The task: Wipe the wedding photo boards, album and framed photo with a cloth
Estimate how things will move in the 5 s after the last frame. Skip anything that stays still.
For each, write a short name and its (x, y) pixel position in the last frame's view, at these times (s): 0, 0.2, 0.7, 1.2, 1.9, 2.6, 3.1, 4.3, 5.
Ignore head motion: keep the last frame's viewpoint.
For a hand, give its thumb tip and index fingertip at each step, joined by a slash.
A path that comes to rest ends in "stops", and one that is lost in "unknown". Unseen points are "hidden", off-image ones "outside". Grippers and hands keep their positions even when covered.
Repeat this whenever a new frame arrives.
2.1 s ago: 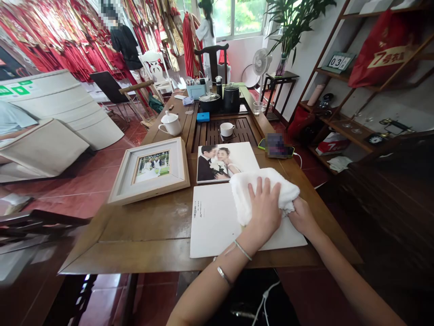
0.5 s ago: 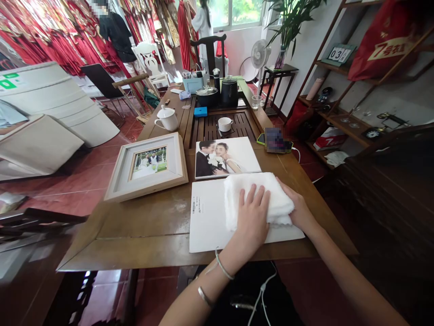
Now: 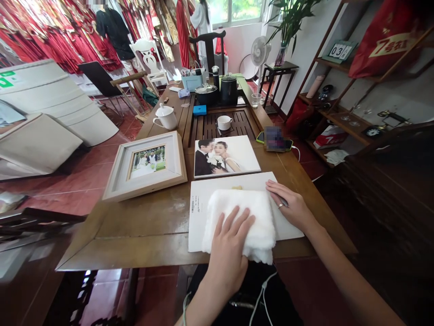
white folded cloth: (240, 223) (222, 224) (213, 194) (216, 215) (215, 224) (214, 201) (219, 241) (235, 210) (244, 212)
left hand: (232, 260)/(256, 219) (216, 263)/(238, 218) (211, 216)/(227, 189) (211, 249)/(232, 209) (208, 260)/(230, 218) (211, 227)/(228, 196) (210, 281)/(238, 236) (234, 240)/(252, 208) (246, 235)/(260, 208)

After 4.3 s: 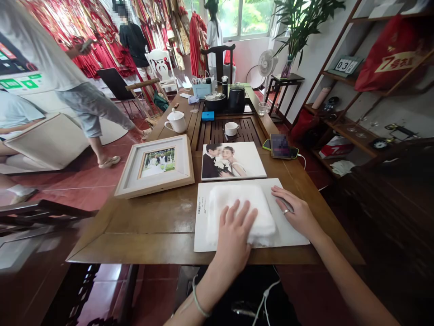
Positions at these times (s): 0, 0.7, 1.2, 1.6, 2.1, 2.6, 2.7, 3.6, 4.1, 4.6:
white folded cloth: (240, 213) (249, 216) (252, 200) (263, 233) (261, 209) (254, 197) (257, 203) (229, 227) (222, 196) (219, 228)
left hand: (238, 243)/(257, 212) (250, 239)/(265, 213) (260, 217)/(265, 197) (271, 264)/(280, 238) (272, 227)/(274, 203) (259, 210)/(266, 192) (261, 218)/(270, 198) (223, 255)/(242, 222) (217, 215)/(233, 191) (209, 263)/(233, 222)

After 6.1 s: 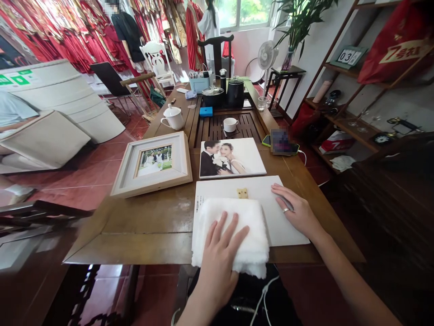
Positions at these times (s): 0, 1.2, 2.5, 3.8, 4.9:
white folded cloth: (231, 234) (246, 216) (256, 194) (264, 216) (255, 221)
left hand: (223, 270)/(249, 230) (244, 246)/(263, 212) (267, 212)/(270, 188) (279, 235)/(280, 210) (260, 245)/(273, 217)

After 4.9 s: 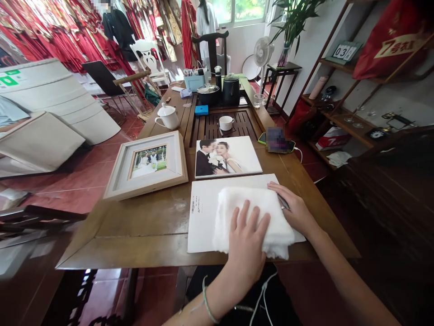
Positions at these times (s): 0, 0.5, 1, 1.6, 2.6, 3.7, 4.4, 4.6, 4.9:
white folded cloth: (252, 220) (250, 239) (241, 201) (243, 230) (230, 197) (213, 201) (211, 239) (207, 233) (212, 205)
left hand: (256, 245)/(269, 216) (253, 270)/(268, 239) (243, 219)/(255, 196) (247, 256)/(260, 231) (231, 216)/(243, 195) (210, 222)/(227, 197) (203, 280)/(228, 239) (201, 267)/(223, 228) (209, 229)/(226, 202)

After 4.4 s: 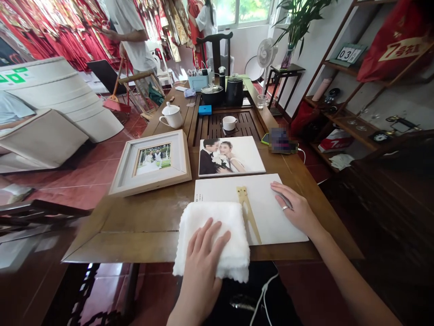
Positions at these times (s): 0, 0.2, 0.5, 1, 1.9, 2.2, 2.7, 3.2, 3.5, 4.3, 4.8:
white folded cloth: (213, 238) (209, 232) (214, 204) (224, 198) (205, 204) (211, 197) (228, 236) (234, 200) (237, 195) (251, 220) (252, 189)
left hand: (205, 278)/(230, 238) (203, 265)/(224, 227) (210, 227)/(228, 201) (224, 222)/(237, 197) (207, 226)/(219, 199) (215, 217)/(225, 192) (225, 273)/(246, 235) (237, 220)/(248, 193) (240, 213)/(252, 190) (254, 246)/(269, 218) (261, 201)/(267, 182)

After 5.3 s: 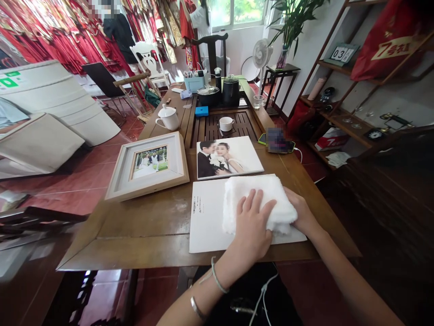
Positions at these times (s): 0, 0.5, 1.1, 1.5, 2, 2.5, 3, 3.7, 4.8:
white folded cloth: (258, 202) (265, 243) (258, 194) (260, 195) (267, 233) (257, 201) (260, 211) (253, 208) (251, 235)
left hand: (264, 228)/(275, 202) (270, 281)/(289, 249) (267, 203)/(272, 183) (268, 204)/(274, 192) (277, 263)/(285, 238) (270, 217)/(270, 196) (269, 234)/(273, 210) (263, 228)/(267, 204) (259, 264)/(266, 235)
right hand: (276, 201)/(266, 190) (276, 196)/(266, 188) (278, 203)/(273, 200) (280, 204)/(277, 204) (277, 196)/(267, 188) (276, 202)/(269, 188) (276, 202)/(268, 191) stops

